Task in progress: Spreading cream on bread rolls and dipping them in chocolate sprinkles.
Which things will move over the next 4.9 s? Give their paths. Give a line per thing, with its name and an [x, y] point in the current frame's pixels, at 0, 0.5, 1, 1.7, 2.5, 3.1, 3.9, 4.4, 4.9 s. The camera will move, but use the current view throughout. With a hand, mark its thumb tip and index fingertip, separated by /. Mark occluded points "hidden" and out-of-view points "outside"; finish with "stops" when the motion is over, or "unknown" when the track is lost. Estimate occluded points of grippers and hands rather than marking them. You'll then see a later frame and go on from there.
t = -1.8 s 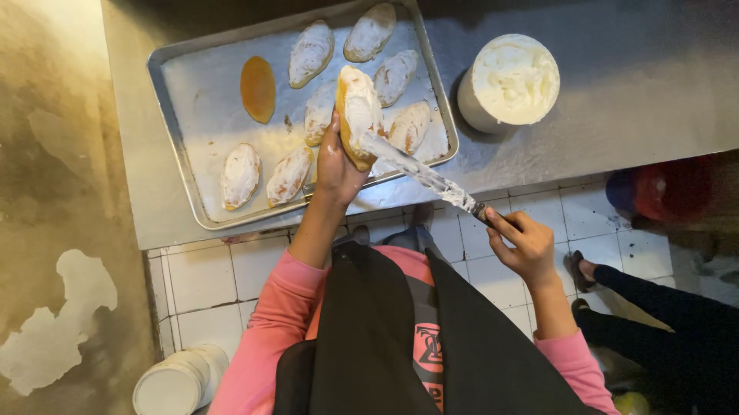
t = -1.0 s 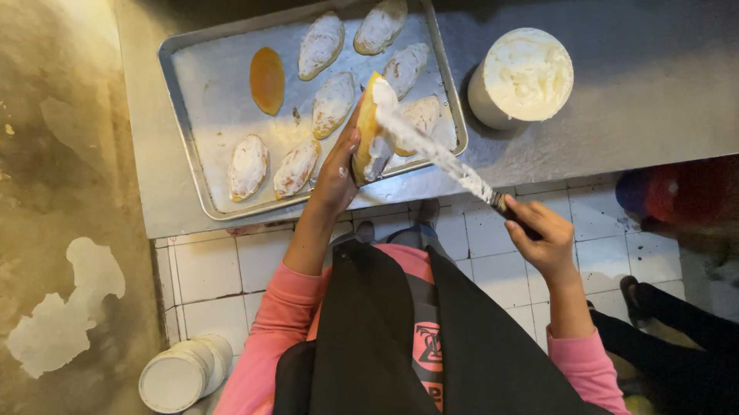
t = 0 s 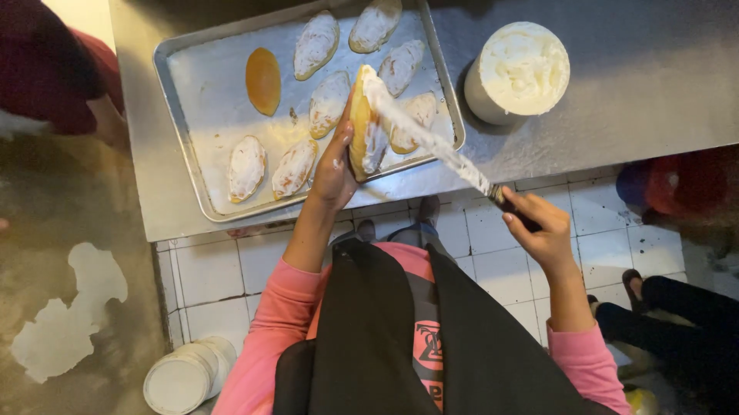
icing spatula with dark handle: [450, 158] [438, 187] [439, 155] [429, 177] [439, 162] [440, 155] [457, 119] [460, 131] [488, 136]
oval bread roll: [368, 122] [358, 117] [372, 119] [351, 117] [372, 120] [388, 125] [359, 146] [227, 112] [224, 114]
left hand: [348, 125]/[357, 92] [336, 118]/[354, 96] [356, 120]/[357, 86] [328, 116]/[348, 95] [352, 118]/[378, 94] [364, 123]/[392, 102] [337, 139]/[368, 121] [211, 106]/[223, 93] [204, 99]/[197, 83]
right hand: [502, 216]/[505, 188] [496, 223]/[490, 206] [484, 215]/[489, 187] [474, 229]/[476, 209] [474, 222]/[480, 196] [476, 215]/[483, 193] [481, 185]/[489, 160] [486, 192]/[493, 169] [505, 195]/[514, 173]

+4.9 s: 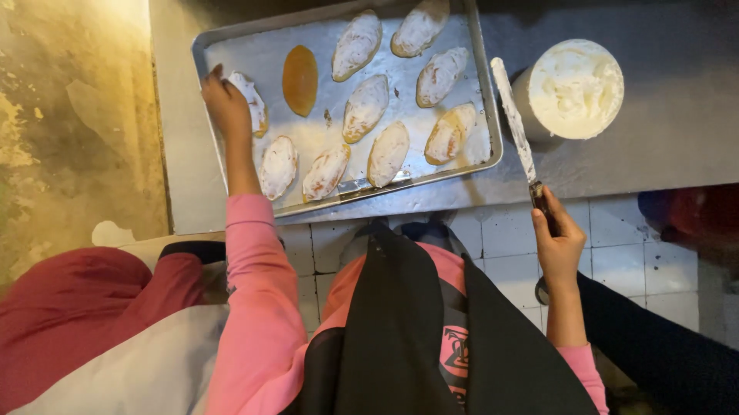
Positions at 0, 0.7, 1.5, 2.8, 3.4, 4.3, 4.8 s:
icing spatula with dark handle: [523, 148] [551, 127] [596, 131] [622, 141] [639, 148] [620, 162] [616, 154]
oval bread roll: [300, 81] [309, 83] [632, 75] outside outside outside outside
left hand: [225, 87]/[218, 69] [295, 83]/[275, 80] [480, 77]/[502, 58] [510, 127]/[539, 110] [488, 133]/[510, 112] [520, 119]/[546, 103] [557, 131]/[568, 110]
right hand: [535, 211]/[547, 188] [568, 168]/[573, 149] [633, 200]/[612, 183] [661, 188]/[671, 166] [685, 175]/[672, 155] [671, 212]/[673, 187] [660, 214]/[663, 187]

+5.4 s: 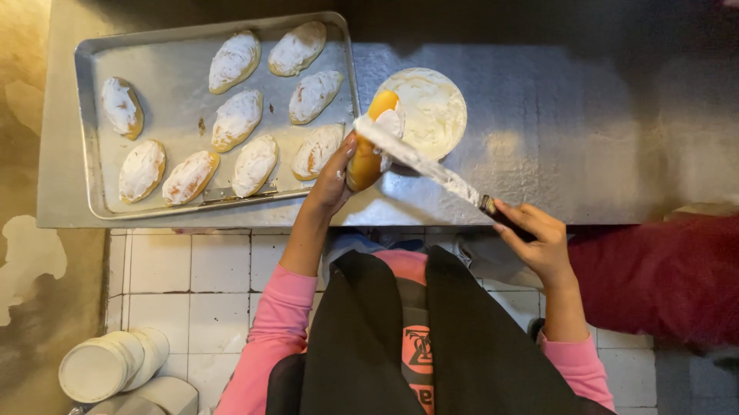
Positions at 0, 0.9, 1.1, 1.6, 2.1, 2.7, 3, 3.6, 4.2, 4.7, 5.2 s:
icing spatula with dark handle: [442, 178] [452, 154] [436, 167] [409, 160] [382, 150] [406, 119] [418, 106] [435, 123] [421, 90] [467, 29] [468, 27]
oval bread roll: [374, 141] [376, 139] [367, 138] [350, 133] [328, 123] [347, 121] [356, 106] [348, 57] [360, 44] [382, 57] [370, 59]
left hand: [351, 143]/[368, 128] [353, 141]/[373, 126] [342, 137]/[369, 122] [329, 137]/[343, 112] [309, 136]/[314, 108] [323, 131]/[343, 107] [335, 135]/[345, 87] [335, 76]/[342, 45] [342, 62]/[355, 36] [354, 76]/[377, 45] [339, 78]/[363, 47]
right hand: [496, 226]/[498, 199] [490, 219]/[494, 192] [476, 222]/[479, 196] [463, 210]/[463, 183] [440, 199]/[439, 175] [452, 179]/[453, 149] [468, 165]/[468, 136] [497, 154]/[489, 132] [476, 131]/[476, 104] [496, 94]/[506, 64] [502, 95]/[511, 65]

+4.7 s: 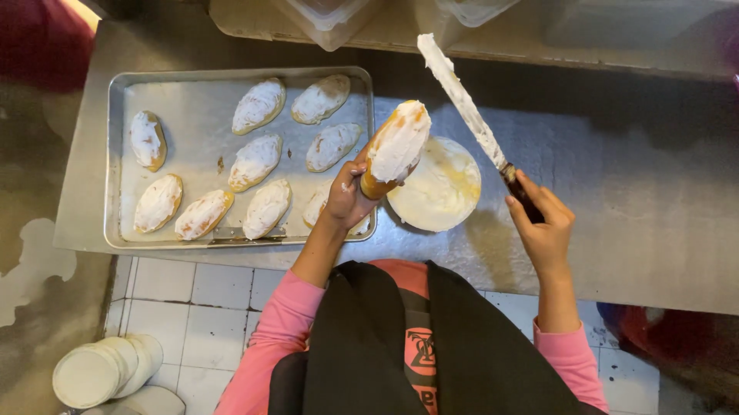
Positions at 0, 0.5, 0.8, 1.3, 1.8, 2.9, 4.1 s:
icing spatula with dark handle: [483, 133] [483, 133] [466, 145] [422, 192] [451, 174] [466, 162] [433, 213]
oval bread roll: [395, 149] [383, 147] [381, 145] [382, 130] [381, 131] [368, 128] [389, 130]
left hand: [365, 167]/[391, 135] [350, 165]/[376, 134] [347, 160]/[377, 135] [354, 139]/[389, 118] [355, 146]/[392, 122] [346, 136]/[380, 114] [364, 142]/[392, 119]
right hand: [508, 198]/[519, 173] [513, 203]/[525, 177] [499, 215]/[510, 187] [474, 240]/[475, 221] [481, 231]/[494, 210] [487, 230]/[466, 222] [473, 261]/[479, 236]

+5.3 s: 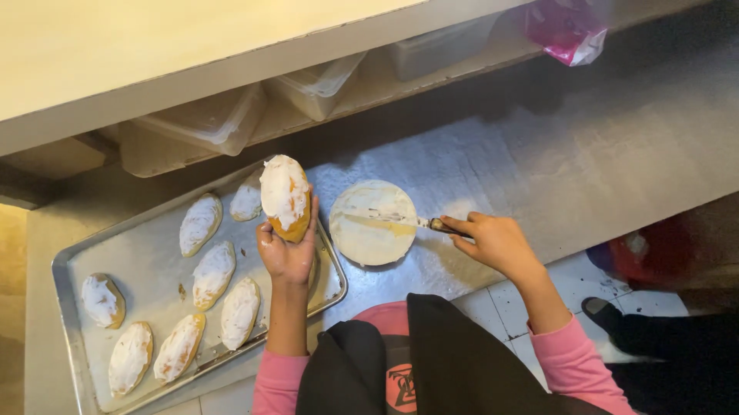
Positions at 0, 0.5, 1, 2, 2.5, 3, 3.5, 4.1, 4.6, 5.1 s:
icing spatula with dark handle: [409, 220] [427, 260] [459, 276] [494, 231] [585, 271] [682, 249] [518, 156] [379, 234] [353, 242] [379, 264]
oval bread roll: [286, 198] [344, 193] [417, 189] [361, 214] [546, 230] [562, 198] [370, 178] [252, 200] [258, 193] [321, 211]
left hand: [269, 218]/[283, 184] [323, 206]/[347, 179] [387, 197]/[424, 175] [336, 235]/[363, 198] [520, 233]/[555, 218] [533, 200]/[560, 173] [350, 196]/[345, 155] [237, 221]/[231, 183] [262, 215]/[232, 186] [318, 226]/[297, 191]
right hand: [452, 239]/[441, 219] [459, 279]/[449, 266] [470, 321]/[475, 303] [496, 272]/[482, 256] [580, 299]/[565, 285] [662, 301]/[640, 273] [524, 225]/[499, 230] [420, 281]/[428, 269] [384, 288]/[393, 274] [411, 323]/[429, 311]

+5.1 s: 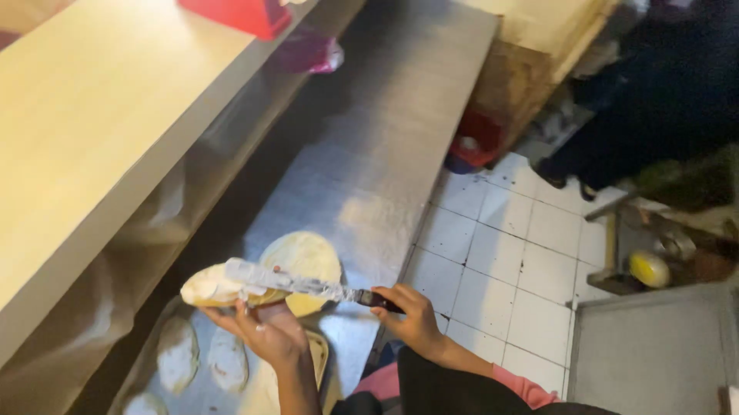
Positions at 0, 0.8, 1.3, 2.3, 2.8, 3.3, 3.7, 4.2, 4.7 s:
icing spatula with dark handle: [315, 288] [560, 288] [689, 376] [607, 393] [577, 381] [565, 379] [545, 358] [565, 299] [522, 289]
oval bread roll: [231, 287] [471, 222] [545, 281] [655, 253] [610, 265] [584, 255] [555, 260] [508, 262] [447, 271]
left hand: [239, 298]/[194, 291] [469, 231]/[443, 203] [543, 270]/[537, 255] [634, 254]/[663, 225] [588, 264]/[620, 244] [564, 255]/[593, 232] [530, 256]/[563, 241] [484, 265]/[503, 241] [432, 284]/[446, 257]
right hand: [375, 307]/[379, 286] [556, 339]/[552, 336] [646, 402]/[633, 395] outside outside outside [545, 413]/[569, 411] [585, 361]/[599, 354] [565, 333]/[571, 318]

